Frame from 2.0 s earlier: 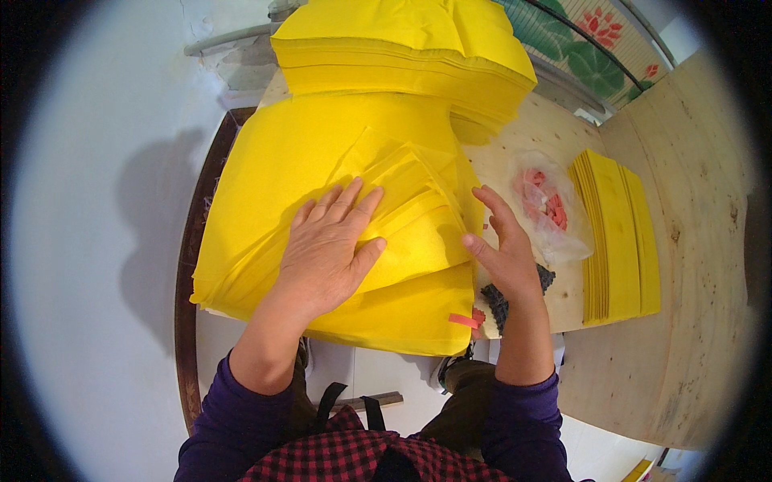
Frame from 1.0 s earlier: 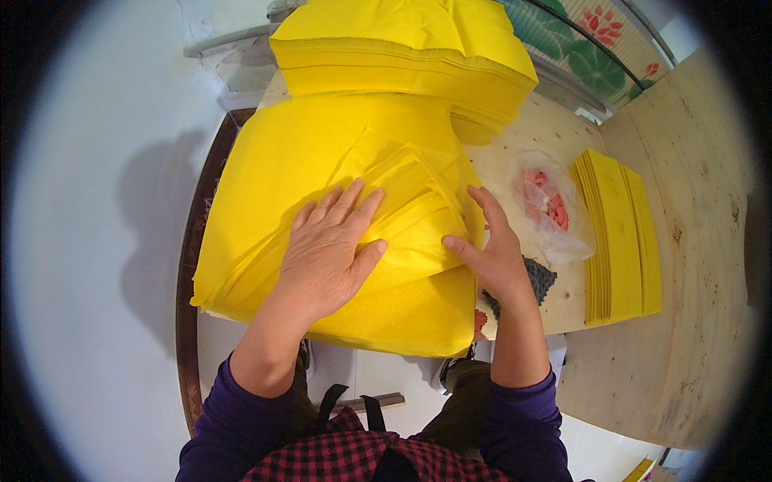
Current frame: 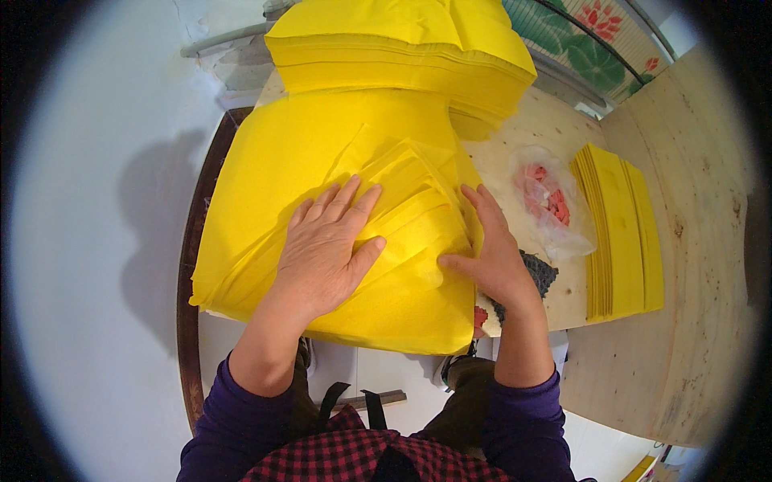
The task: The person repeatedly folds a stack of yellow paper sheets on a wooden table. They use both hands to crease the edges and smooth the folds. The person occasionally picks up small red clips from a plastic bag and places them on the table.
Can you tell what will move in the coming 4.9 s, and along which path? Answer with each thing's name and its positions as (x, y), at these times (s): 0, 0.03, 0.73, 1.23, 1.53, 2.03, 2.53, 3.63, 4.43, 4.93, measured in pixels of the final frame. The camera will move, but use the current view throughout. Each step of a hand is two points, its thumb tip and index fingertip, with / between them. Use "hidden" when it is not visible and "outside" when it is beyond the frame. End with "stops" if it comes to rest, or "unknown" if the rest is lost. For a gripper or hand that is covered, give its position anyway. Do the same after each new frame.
right hand: (444, 255)/(467, 194) (446, 259)/(468, 195) (441, 253)/(466, 190) (442, 235)/(472, 184) (440, 248)/(471, 186) (442, 236)/(473, 184) (461, 248)/(480, 193) (506, 277)/(516, 270) (485, 246)/(496, 239) (448, 245)/(471, 220)

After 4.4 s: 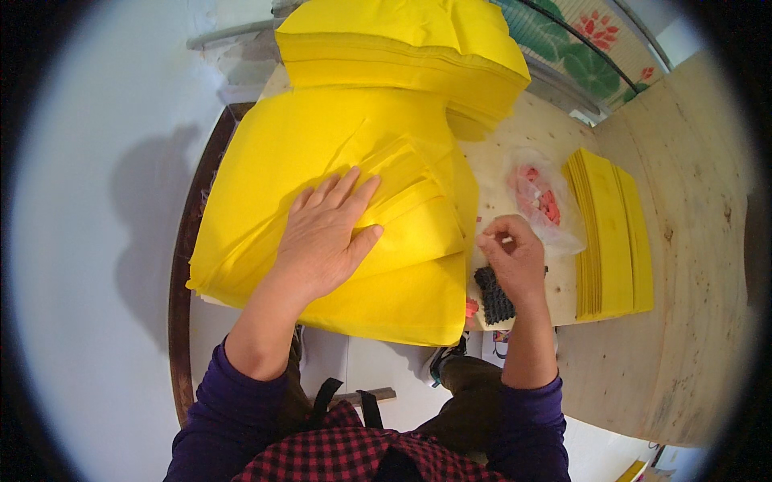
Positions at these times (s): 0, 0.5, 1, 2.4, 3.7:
right hand: (478, 241)/(489, 235) (442, 239)/(465, 215) (453, 227)/(467, 202) (436, 249)/(467, 186) (440, 225)/(464, 187)

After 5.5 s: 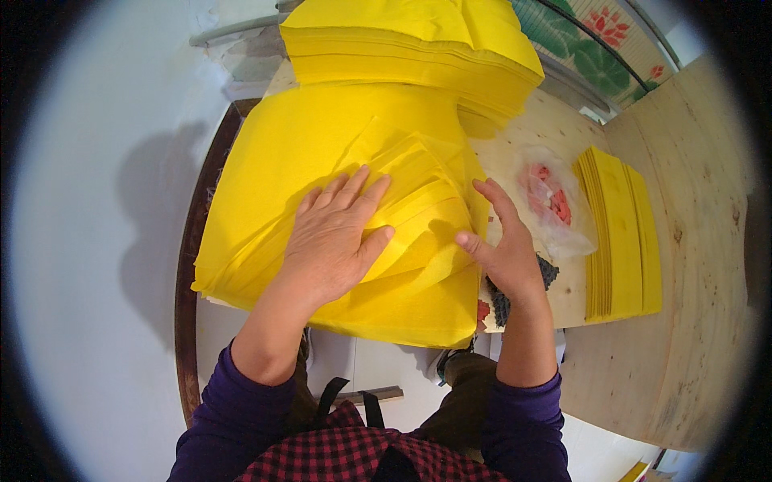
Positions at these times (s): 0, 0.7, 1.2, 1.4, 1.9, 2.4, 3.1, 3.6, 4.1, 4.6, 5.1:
salmon-orange paper sheet: hidden hidden hidden hidden hidden (362, 295) (363, 299) (390, 288) (390, 284) (407, 292) (411, 302)
right hand: (453, 241)/(479, 187) (446, 249)/(473, 190) (447, 229)/(473, 186) (447, 236)/(474, 186) (451, 242)/(470, 217) (452, 249)/(464, 230) (444, 267)/(457, 240) (469, 277)/(463, 262) (469, 272)/(462, 258) (471, 270)/(479, 257) (449, 226)/(475, 206)

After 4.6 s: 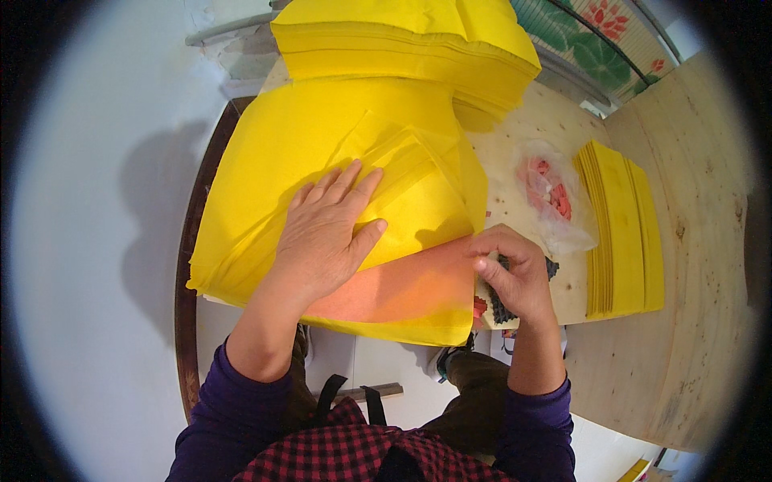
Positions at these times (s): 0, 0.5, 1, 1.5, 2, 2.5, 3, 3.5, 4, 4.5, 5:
right hand: (467, 266)/(475, 252) (444, 221)/(471, 201) (441, 222)/(468, 199) (444, 227)/(466, 197) (439, 242)/(453, 194) (447, 239)/(446, 206) (454, 233)/(447, 220) (459, 277)/(452, 269) (467, 304)/(470, 290) (566, 205)/(567, 200) (554, 191)/(559, 193)

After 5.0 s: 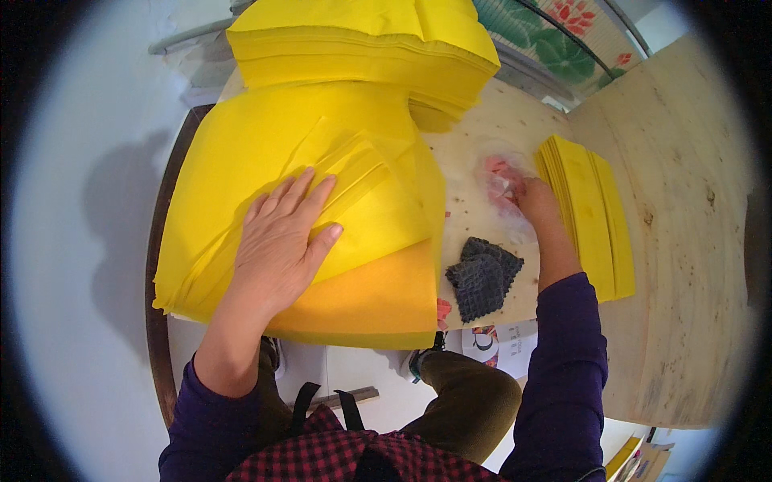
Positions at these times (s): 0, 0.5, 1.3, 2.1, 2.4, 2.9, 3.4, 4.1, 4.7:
small red paper strip: hidden hidden (446, 288) (430, 310) stops
right hand: (516, 187)/(521, 189) (531, 185)/(538, 183) (460, 300)/(460, 286) (451, 318)/(456, 311) (466, 280)/(473, 274) (437, 224)/(452, 187) (470, 264)/(477, 259) (410, 226)/(437, 178) (419, 251)/(441, 178)

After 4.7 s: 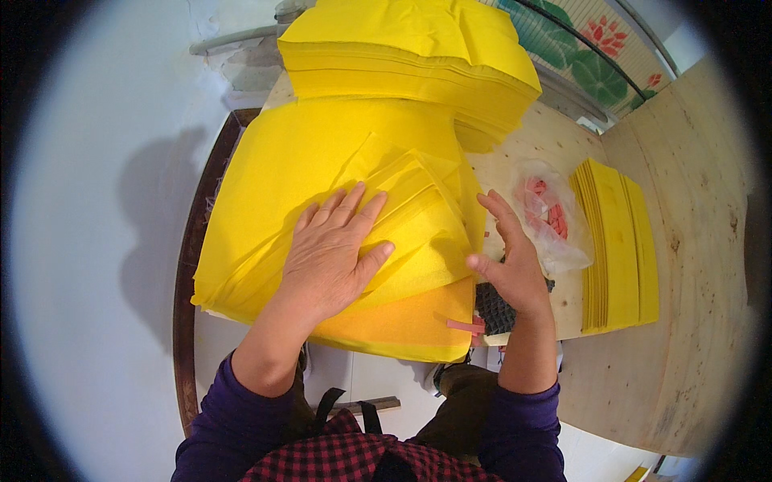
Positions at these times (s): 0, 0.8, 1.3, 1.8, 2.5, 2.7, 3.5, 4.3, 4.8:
right hand: (459, 269)/(483, 199) (461, 241)/(475, 228) (451, 275)/(476, 204) (456, 245)/(471, 209) (449, 254)/(469, 201) (451, 228)/(469, 195) (451, 239)/(477, 192) (447, 226)/(469, 193) (444, 260)/(472, 195)

